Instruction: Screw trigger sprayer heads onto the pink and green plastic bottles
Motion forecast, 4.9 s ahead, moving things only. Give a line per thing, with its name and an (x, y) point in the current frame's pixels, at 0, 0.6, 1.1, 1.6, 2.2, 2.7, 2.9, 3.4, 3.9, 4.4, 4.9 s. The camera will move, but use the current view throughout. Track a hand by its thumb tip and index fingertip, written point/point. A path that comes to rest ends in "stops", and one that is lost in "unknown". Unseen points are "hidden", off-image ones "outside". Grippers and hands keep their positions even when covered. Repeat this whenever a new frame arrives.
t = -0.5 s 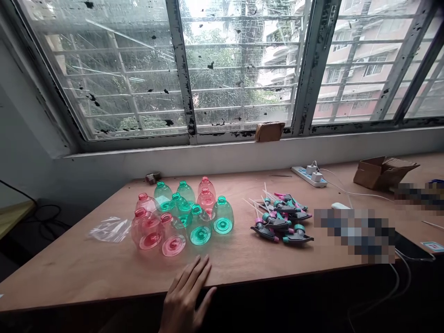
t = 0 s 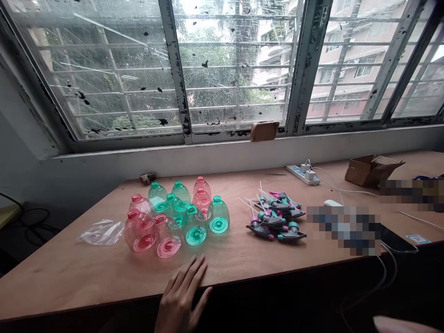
green plastic bottle: (219, 216) (219, 216) (232, 223) (233, 226) (184, 217) (205, 228) (194, 223) (215, 229) (220, 231) (225, 228) (225, 226)
teal and grey trigger sprayer head: (272, 221) (270, 220) (269, 220) (287, 200) (331, 204) (316, 212) (337, 211) (288, 219) (284, 229) (292, 230) (292, 228)
left hand: (204, 284)/(208, 263) (230, 235)/(220, 209) (241, 225)/(231, 206) (242, 243)/(228, 213) (187, 230)/(172, 193) (204, 249)/(194, 204) (196, 242)/(185, 199) (219, 257)/(196, 197) (223, 268)/(203, 204) (207, 254)/(195, 196) (207, 252)/(193, 196)

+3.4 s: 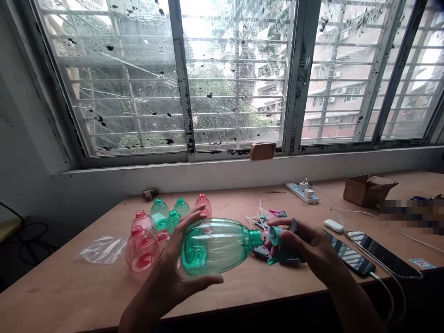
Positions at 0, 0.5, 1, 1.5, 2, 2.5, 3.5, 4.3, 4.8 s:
green plastic bottle: (217, 246) (222, 248) (226, 244) (226, 243) (226, 243) (226, 240) (224, 241) (223, 244) (223, 240)
teal and grey trigger sprayer head: (284, 237) (281, 246) (288, 248) (288, 245) (287, 246) (289, 247) (284, 247) stops
left hand: (221, 274)/(201, 214) (225, 285)/(207, 220) (210, 269)/(200, 213) (210, 268)/(198, 213) (216, 272)/(199, 212) (206, 267)/(195, 214) (209, 260)/(198, 212) (211, 273)/(196, 215) (205, 263)/(195, 213)
right hand: (280, 231)/(268, 228) (255, 259)/(257, 243) (259, 259)/(262, 244) (259, 255)/(262, 241) (258, 257)/(262, 244) (259, 257)/(262, 244) (254, 255)/(258, 242) stops

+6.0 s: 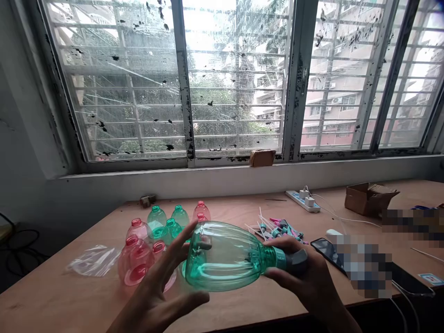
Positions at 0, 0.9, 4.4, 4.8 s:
left hand: (203, 285)/(191, 225) (191, 277)/(190, 225) (196, 288)/(194, 224) (206, 291)/(189, 223)

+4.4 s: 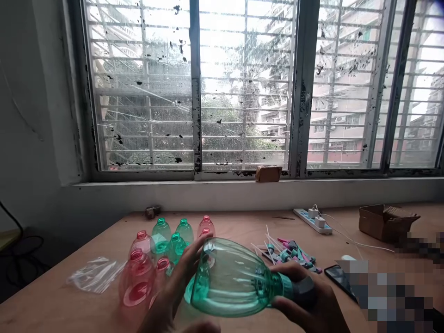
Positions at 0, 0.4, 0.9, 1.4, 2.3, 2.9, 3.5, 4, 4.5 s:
teal and grey trigger sprayer head: hidden (301, 289) (300, 289) (305, 289) (308, 294) (308, 293) (307, 288) stops
left hand: (207, 310)/(205, 240) (216, 316)/(200, 238) (213, 315)/(199, 238) (210, 307)/(199, 238) (213, 299)/(206, 239) (220, 320)/(204, 242) (215, 315)/(201, 243) (211, 302)/(199, 240) (213, 309)/(200, 241)

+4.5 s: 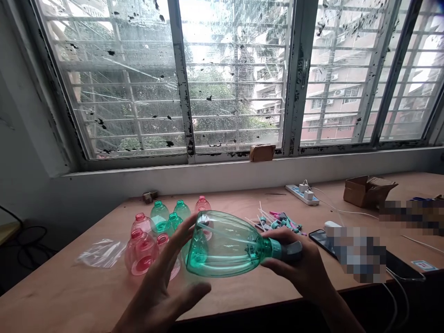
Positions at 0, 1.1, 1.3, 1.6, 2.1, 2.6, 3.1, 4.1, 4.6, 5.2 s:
green plastic bottle: (225, 243) (225, 247) (225, 247) (226, 245) (227, 243) (227, 245) (225, 245) (231, 244) (229, 251) (224, 252)
teal and grey trigger sprayer head: (287, 250) (289, 252) (288, 252) (289, 250) (291, 250) (290, 251) (290, 253) (289, 247) (295, 256) (290, 268)
left hand: (204, 272)/(191, 218) (206, 270)/(192, 221) (205, 287)/(198, 220) (204, 268)/(195, 225) (203, 272)/(193, 223) (204, 287)/(191, 222) (200, 273)/(194, 219) (206, 275)/(198, 230) (191, 277)/(194, 222) (187, 266)/(193, 218)
right hand: (256, 258)/(258, 245) (258, 262)/(260, 244) (260, 262)/(259, 246) (261, 263)/(260, 246) (260, 262)/(261, 244) (261, 264)/(261, 246) (259, 265)/(261, 247) (270, 260)/(267, 247) (265, 271)/(265, 249) (260, 279)/(265, 253)

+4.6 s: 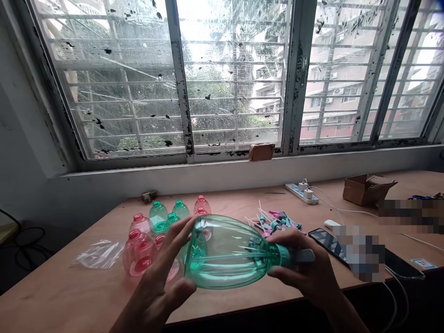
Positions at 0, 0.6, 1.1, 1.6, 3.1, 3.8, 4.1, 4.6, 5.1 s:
green plastic bottle: (228, 252) (223, 252) (221, 257) (214, 256) (274, 198) stops
teal and grey trigger sprayer head: (295, 256) (290, 269) (285, 280) (266, 258) (278, 182) stops
green plastic bottle: (190, 249) (190, 249) (190, 249) (190, 249) (190, 249) (190, 249) (202, 252) (215, 249) (220, 249)
teal and grey trigger sprayer head: hidden hidden hidden hidden hidden hidden hidden (281, 228) (293, 205)
left hand: (189, 279)/(192, 222) (184, 268)/(191, 218) (186, 289)/(201, 217) (211, 268)/(197, 227) (205, 232)/(199, 217) unknown
right hand: (264, 271)/(264, 249) (259, 280)/(264, 253) (263, 301)/(259, 262) (256, 230)/(250, 253) (274, 194)/(277, 190) (283, 205)/(285, 201) (269, 219)/(269, 213) (273, 228)/(274, 221) (288, 200)/(283, 202)

